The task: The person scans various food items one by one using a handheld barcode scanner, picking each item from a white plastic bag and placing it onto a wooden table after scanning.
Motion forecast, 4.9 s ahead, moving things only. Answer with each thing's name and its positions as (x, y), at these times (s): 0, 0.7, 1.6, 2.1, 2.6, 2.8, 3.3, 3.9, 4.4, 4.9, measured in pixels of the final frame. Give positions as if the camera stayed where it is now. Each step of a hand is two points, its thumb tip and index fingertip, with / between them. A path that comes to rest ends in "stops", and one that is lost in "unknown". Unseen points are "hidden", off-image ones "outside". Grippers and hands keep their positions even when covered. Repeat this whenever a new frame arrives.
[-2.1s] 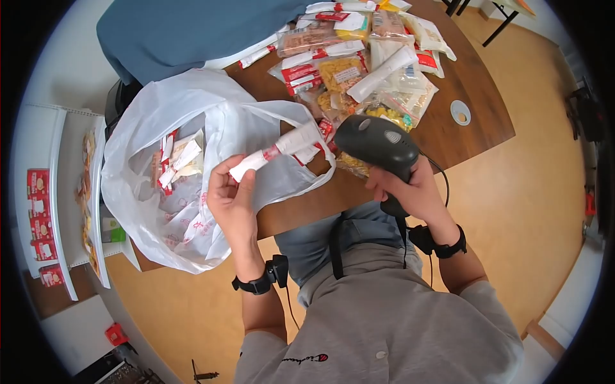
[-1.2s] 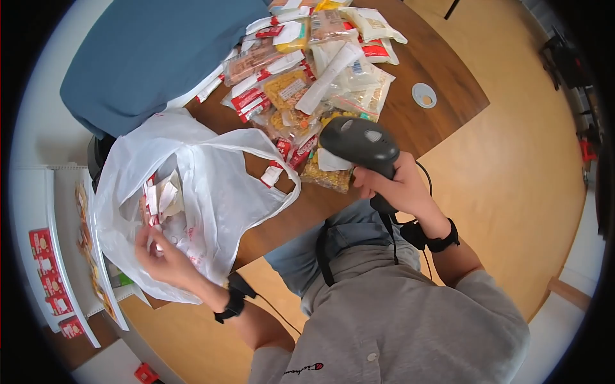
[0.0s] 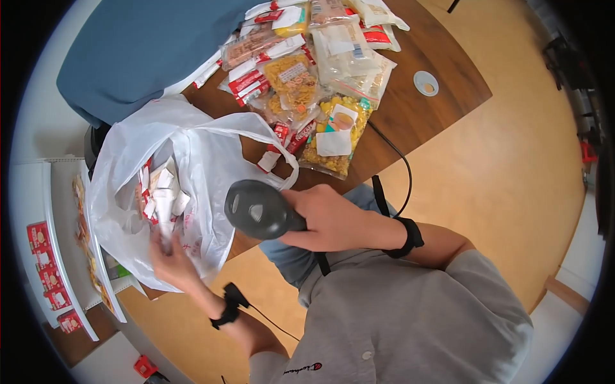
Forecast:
black handheld barcode scanner: (261, 210) (390, 144) (407, 142) (409, 145) (395, 148) (376, 157) (290, 210) (281, 214) (366, 154) (384, 154)
clear bag of yellow snacks: (337, 135) (337, 135) (340, 136) (351, 134) (206, 137) (185, 170) (196, 193) (163, 207) (145, 212) (145, 212)
orange snack packet with printed label: (291, 78) (291, 78) (291, 78) (291, 78) (291, 78) (291, 78) (291, 78) (291, 78) (300, 84) (287, 119)
left hand: (175, 232)/(161, 230) (293, 153)/(282, 139) (333, 165)/(304, 139) (327, 161)/(317, 133) (210, 158)/(228, 133) (195, 182)/(202, 166) (188, 209)/(189, 195) (157, 225)/(151, 217) (306, 101)/(291, 81) (286, 135)/(264, 114)
right hand: (282, 236)/(286, 214) (385, 168)/(385, 169) (398, 167)/(398, 167) (400, 168)/(399, 167) (389, 173)/(388, 173) (371, 185)/(369, 180) (315, 239)/(293, 203) (306, 238)/(290, 206) (363, 185)/(361, 172) (383, 186)/(383, 162)

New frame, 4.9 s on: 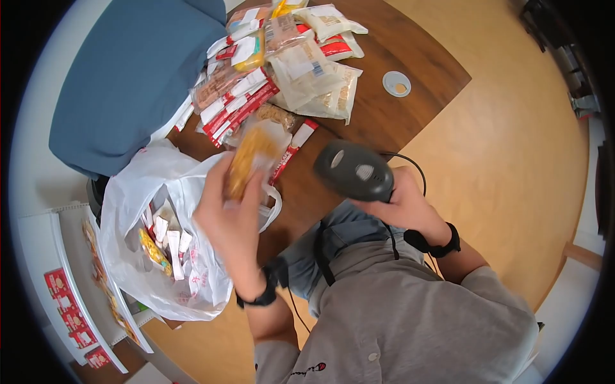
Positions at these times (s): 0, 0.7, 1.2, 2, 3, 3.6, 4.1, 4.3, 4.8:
black handheld barcode scanner: (355, 172) (304, 214) (333, 182) (328, 169) (324, 170) (331, 164) (335, 163) stops
orange snack packet with printed label: (254, 158) (156, 243) (169, 246) stops
orange snack packet with blank white label: (275, 119) (275, 119) (275, 119) (276, 126) (154, 246) (213, 200) (162, 201) stops
left hand: (255, 174)/(232, 159) (150, 251)/(141, 249) (256, 175)/(244, 169) (270, 141)/(246, 118) (156, 259)/(142, 261) (236, 207)/(206, 189) (145, 224)/(131, 220) (160, 236)/(145, 233) (154, 247)/(156, 242)
right hand: (358, 204)/(355, 180) (320, 240)/(311, 214) (336, 211)/(331, 197) (326, 197)/(327, 194) (322, 199)/(319, 189) (325, 193)/(321, 187) (331, 189)/(325, 180) stops

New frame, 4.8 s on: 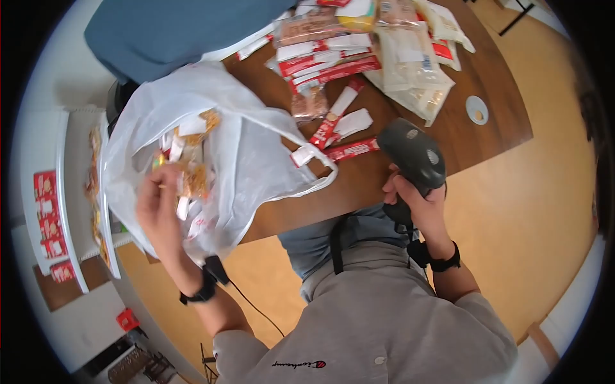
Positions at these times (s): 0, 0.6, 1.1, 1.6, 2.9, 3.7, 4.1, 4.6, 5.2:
black handheld barcode scanner: (412, 156) (434, 155) (437, 154) (374, 182) (402, 160) (347, 189) (394, 162) (416, 156) (419, 155)
red Nescafe coffee stick: (356, 149) (379, 128) (383, 132) (258, 157) (145, 159) (145, 159) hidden hidden hidden
red and white coffee stick: (336, 113) (336, 113) (336, 113) (336, 113) (344, 98) (231, 166) (146, 165) hidden hidden
red coffee stick with crumpled white label: (344, 129) (344, 129) (344, 129) (344, 129) (344, 129) (344, 129) (344, 129) (345, 126) (185, 120)
left hand: (172, 176)/(176, 171) (350, 151)/(352, 135) (357, 147)/(353, 135) (244, 190)/(242, 181) (333, 123)/(322, 111) (222, 192)/(216, 191) (139, 175)/(130, 171) (323, 142)/(318, 133) (172, 133)/(184, 101)
right hand: (397, 180)/(395, 168) (419, 170)/(411, 160) (430, 171)/(415, 160) (369, 216)/(372, 187) (391, 186)/(387, 172) (341, 223)/(344, 210) (381, 190)/(380, 184) (402, 180)/(398, 172) (406, 178)/(400, 166)

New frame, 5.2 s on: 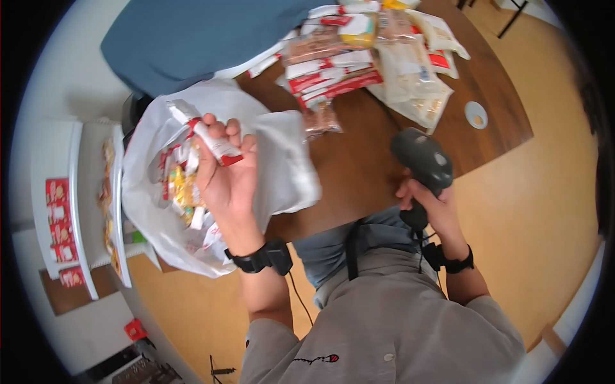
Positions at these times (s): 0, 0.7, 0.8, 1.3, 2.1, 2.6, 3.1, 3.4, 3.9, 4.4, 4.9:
black handheld barcode scanner: (422, 161) (343, 204) (323, 213) (359, 185) (386, 167) (389, 166) (388, 167) (393, 167) (394, 163) (392, 162) (389, 166)
white plastic shopping bag: (207, 176) (207, 176) (207, 176) (207, 176) (207, 176) (194, 155) (209, 173) stops
red coffee stick with crumpled white label: (206, 133) (260, 186) (271, 193) (164, 171) hidden hidden hidden hidden hidden hidden hidden
red coffee stick with wide white label: (343, 9) (343, 9) (343, 9) (343, 9) (343, 9) (343, 9) (343, 9) (350, 8) (318, 26) (273, 188) (327, 136)
left hand: (195, 144)/(206, 116) (261, 208)/(249, 200) (270, 214)/(258, 207) (171, 174)/(156, 169) (235, 222)/(240, 224) (168, 119)/(169, 121) (295, 14)/outside (324, 18)/(335, 5) (295, 40)/(310, 22) (275, 160)/(282, 134) (315, 153)/(308, 123)
right hand: (411, 183)/(404, 173) (351, 235)/(347, 204) (334, 244)/(328, 210) (360, 217)/(361, 198) (378, 196)/(379, 190) (383, 192)/(383, 188) (382, 194)/(381, 189) (384, 191)/(384, 190) (386, 188)/(386, 187) (384, 190)/(384, 185) (382, 196)/(378, 186)

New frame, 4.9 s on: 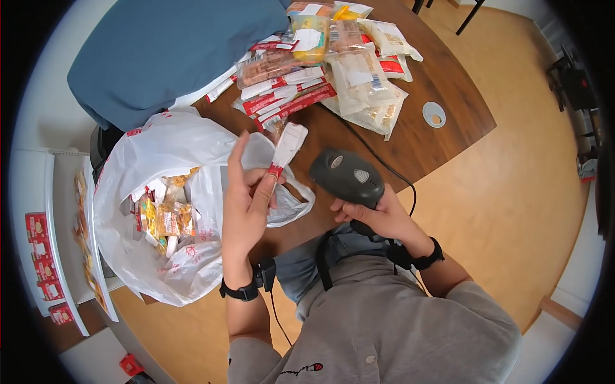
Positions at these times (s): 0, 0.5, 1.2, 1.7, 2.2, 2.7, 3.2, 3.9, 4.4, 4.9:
black handheld barcode scanner: (347, 178) (328, 200) (345, 179) (351, 176) (336, 195) (340, 180) (348, 176) (353, 179) (354, 176) (358, 172)
red coffee stick with wide white label: (283, 156) (246, 203) hidden hidden hidden hidden hidden hidden hidden hidden
long red coffee stick: (296, 105) (296, 105) (303, 99) (257, 126) (264, 194) (202, 211) (143, 227) stops
red coffee stick with white label: (284, 95) (284, 95) (284, 95) (284, 95) (284, 95) (284, 95) (293, 94) (236, 189) (140, 217) hidden
left hand: (272, 174)/(263, 146) (238, 225)/(231, 209) (282, 112)/(278, 102) (250, 144)/(255, 139) (250, 216)/(254, 206) (164, 200)/(155, 192) (270, 110)/(265, 100) (226, 216)/(220, 205) (131, 220)/(121, 214) (276, 89)/(277, 76)
right hand: (343, 208)/(338, 199) (331, 229)/(327, 209) (339, 206)/(338, 200) (344, 203)/(342, 197) (334, 226)/(333, 209) (336, 210)/(336, 203) (342, 204)/(342, 199) (343, 208)/(343, 203) (346, 203)/(345, 198) (348, 197)/(345, 189)

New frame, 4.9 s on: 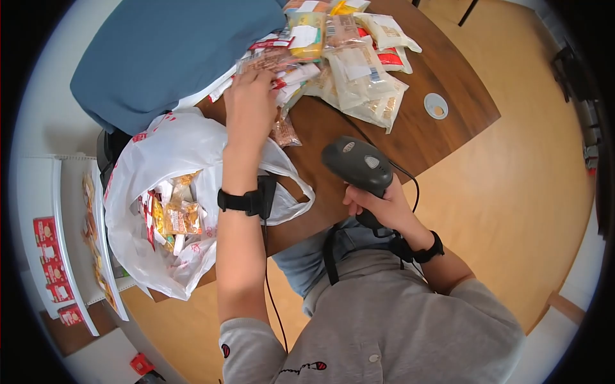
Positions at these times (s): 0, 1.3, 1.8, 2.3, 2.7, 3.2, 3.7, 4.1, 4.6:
black handheld barcode scanner: (358, 166) (364, 157) (368, 149) (367, 149) (364, 155) (350, 167) (354, 161) stops
white-wrapped red coffee stick: (291, 78) (138, 210) hidden hidden hidden hidden hidden hidden hidden
slim red and white coffee stick: (272, 43) (272, 43) (280, 41) (254, 50) (250, 137) (284, 171) (180, 206) hidden hidden
clear packet of brown snacks: (267, 61) (267, 61) (267, 61) (267, 61) (267, 61) (267, 61) (267, 61) (267, 61) (246, 61)
left hand: (275, 87)/(275, 74) (140, 203)/(131, 198) (274, 29)/(272, 28) (256, 42)/(251, 32) (253, 137)/(250, 123) (288, 170)/(281, 161) (161, 229)/(148, 224) (238, 111)/(233, 93) (238, 80)/(233, 65)
right hand: (349, 191)/(347, 183) (363, 181)/(359, 167) (370, 165)/(358, 159) (369, 166)/(359, 161) (364, 177)/(357, 173) (346, 196)/(345, 192) (351, 187)/(346, 179) (349, 188)/(348, 186) (352, 185)/(349, 184)

